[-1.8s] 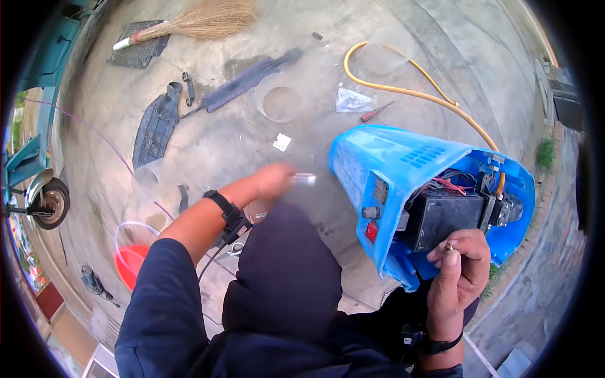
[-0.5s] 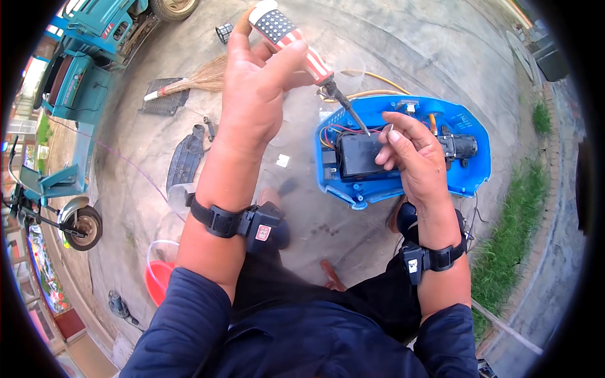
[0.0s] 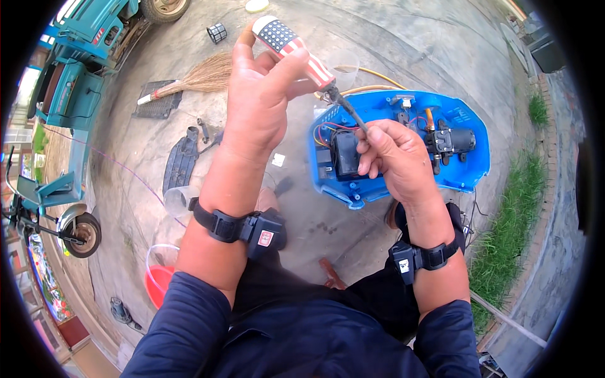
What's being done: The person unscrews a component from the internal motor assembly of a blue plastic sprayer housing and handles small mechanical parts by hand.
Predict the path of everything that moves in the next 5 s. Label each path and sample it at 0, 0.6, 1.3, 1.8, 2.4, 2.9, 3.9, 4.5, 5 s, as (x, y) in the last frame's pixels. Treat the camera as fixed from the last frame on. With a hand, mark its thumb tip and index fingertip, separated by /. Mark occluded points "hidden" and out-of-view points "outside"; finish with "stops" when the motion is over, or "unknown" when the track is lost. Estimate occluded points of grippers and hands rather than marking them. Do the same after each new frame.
flag-patterned screwdriver: (310, 66) (301, 63) (321, 63) (328, 68) (326, 63) (360, 52) (424, 65) (442, 69) (448, 57)
small metal screw: hidden hidden (378, 129) (379, 129) (387, 128) (400, 116) hidden hidden hidden
left hand: (300, 49)/(275, 30) (291, 47)/(248, 18) (310, 49)/(238, 7) (313, 49)/(247, 11) (308, 43)/(263, 16) (360, 53)/outside (428, 85)/(412, 20) (446, 87)/(450, 38) (450, 72)/(452, 41)
right hand: (373, 129)/(358, 131) (399, 129)/(392, 120) (379, 136)/(374, 129) (381, 136)/(378, 130) (392, 133)/(388, 119) (406, 145)/(414, 125) (401, 149)/(411, 127) (400, 149)/(410, 127) (400, 149)/(407, 130)

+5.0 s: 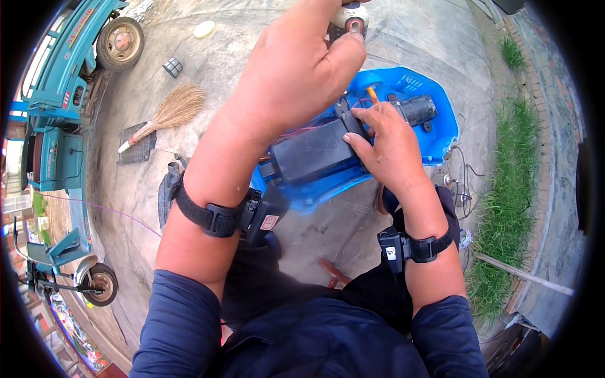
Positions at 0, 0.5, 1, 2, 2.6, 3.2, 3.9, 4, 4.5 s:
flag-patterned screwdriver: (352, 26) (348, 51) (348, 54) (356, 57) (355, 57) (357, 58) (354, 59) (345, 58) (348, 57)
left hand: (356, 43)/(355, 6) (365, 32)/(363, 6) (372, 40)/(373, 14) (379, 60)/(383, 21) (370, 49)/(372, 19) (369, 51)/(375, 16) (369, 57)/(374, 19) (366, 56)/(368, 18) (364, 51)/(371, 13)

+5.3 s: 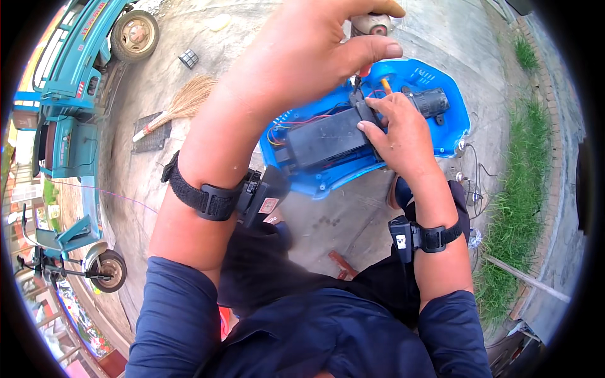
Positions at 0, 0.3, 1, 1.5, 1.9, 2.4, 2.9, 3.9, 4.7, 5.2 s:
flag-patterned screwdriver: (369, 47) (370, 58) (365, 59) (367, 59) (367, 58) (368, 59) (368, 57) (371, 61) (371, 60) (363, 67)
left hand: (384, 49)/(396, 18) (385, 45)/(398, 17) (370, 42)/(388, 13) (362, 45)/(375, 12) (363, 40)/(380, 10) (368, 42)/(379, 13) (377, 45)/(387, 13) (371, 44)/(386, 13) (368, 46)/(385, 12) (387, 39)/(348, 30)

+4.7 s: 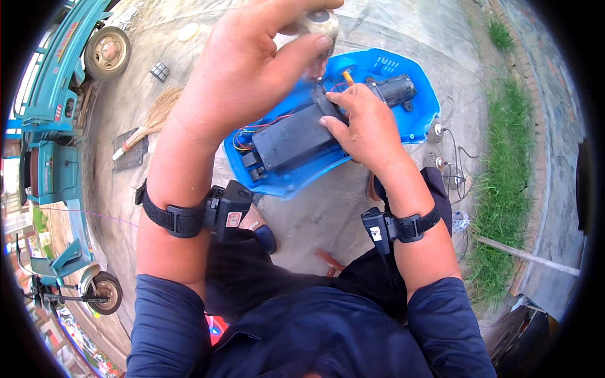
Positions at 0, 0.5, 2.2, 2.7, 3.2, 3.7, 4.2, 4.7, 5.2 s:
flag-patterned screwdriver: (320, 55) (314, 63) (316, 68) (309, 70) (312, 66) stops
left hand: (316, 41)/(330, 4) (335, 31)/(297, 29) (323, 48)/(303, 32) (317, 57)/(294, 39) (326, 52)/(296, 30) (334, 49)/(305, 33) (314, 56)/(299, 37) (324, 54)/(300, 27) (318, 50)/(304, 33)

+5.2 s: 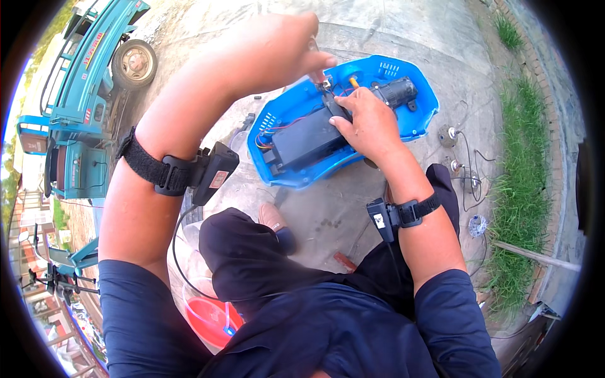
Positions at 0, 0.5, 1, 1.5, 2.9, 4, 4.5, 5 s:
flag-patterned screwdriver: (317, 72) (319, 68) (322, 70) (198, 56) (188, 200) (227, 129) (195, 124) (196, 102)
left hand: (319, 59)/(308, 46) (327, 67)/(311, 45) (322, 69)/(318, 50) (162, 61)/(157, 53) (187, 202)/(183, 203) (229, 130)/(222, 129) (189, 132)/(187, 128) (147, 130)/(160, 112)
right hand: (335, 122)/(339, 102) (335, 121)/(340, 102) (337, 122)/(341, 103) (342, 120)/(344, 101) (393, 106)/(390, 93) (383, 116)/(381, 98) (365, 116)/(358, 98) (346, 108)/(347, 92)

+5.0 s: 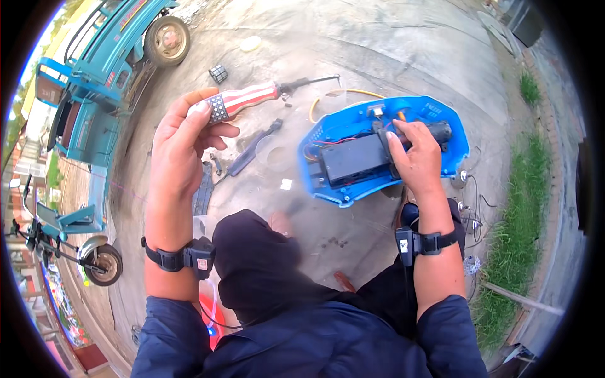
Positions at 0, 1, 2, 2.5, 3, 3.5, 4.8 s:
flag-patterned screwdriver: (260, 94) (369, 109) (363, 115) (362, 115) (360, 116) (362, 111) (373, 125)
small metal screw: (338, 81) (437, 127) (427, 128) (423, 130) (423, 129) (429, 125) hidden
left hand: (201, 107)/(216, 93) (316, 85)/(330, 91) (314, 92)/(325, 99) (314, 89)/(327, 101) (316, 92)/(330, 113) (312, 86)/(326, 108) (334, 95)/(339, 116)
right hand: (390, 137)/(393, 123) (442, 136)/(439, 128) (433, 130)/(427, 127) (426, 131)/(421, 127) (427, 129)/(422, 126) (427, 130)/(423, 120) (399, 142)/(401, 132)

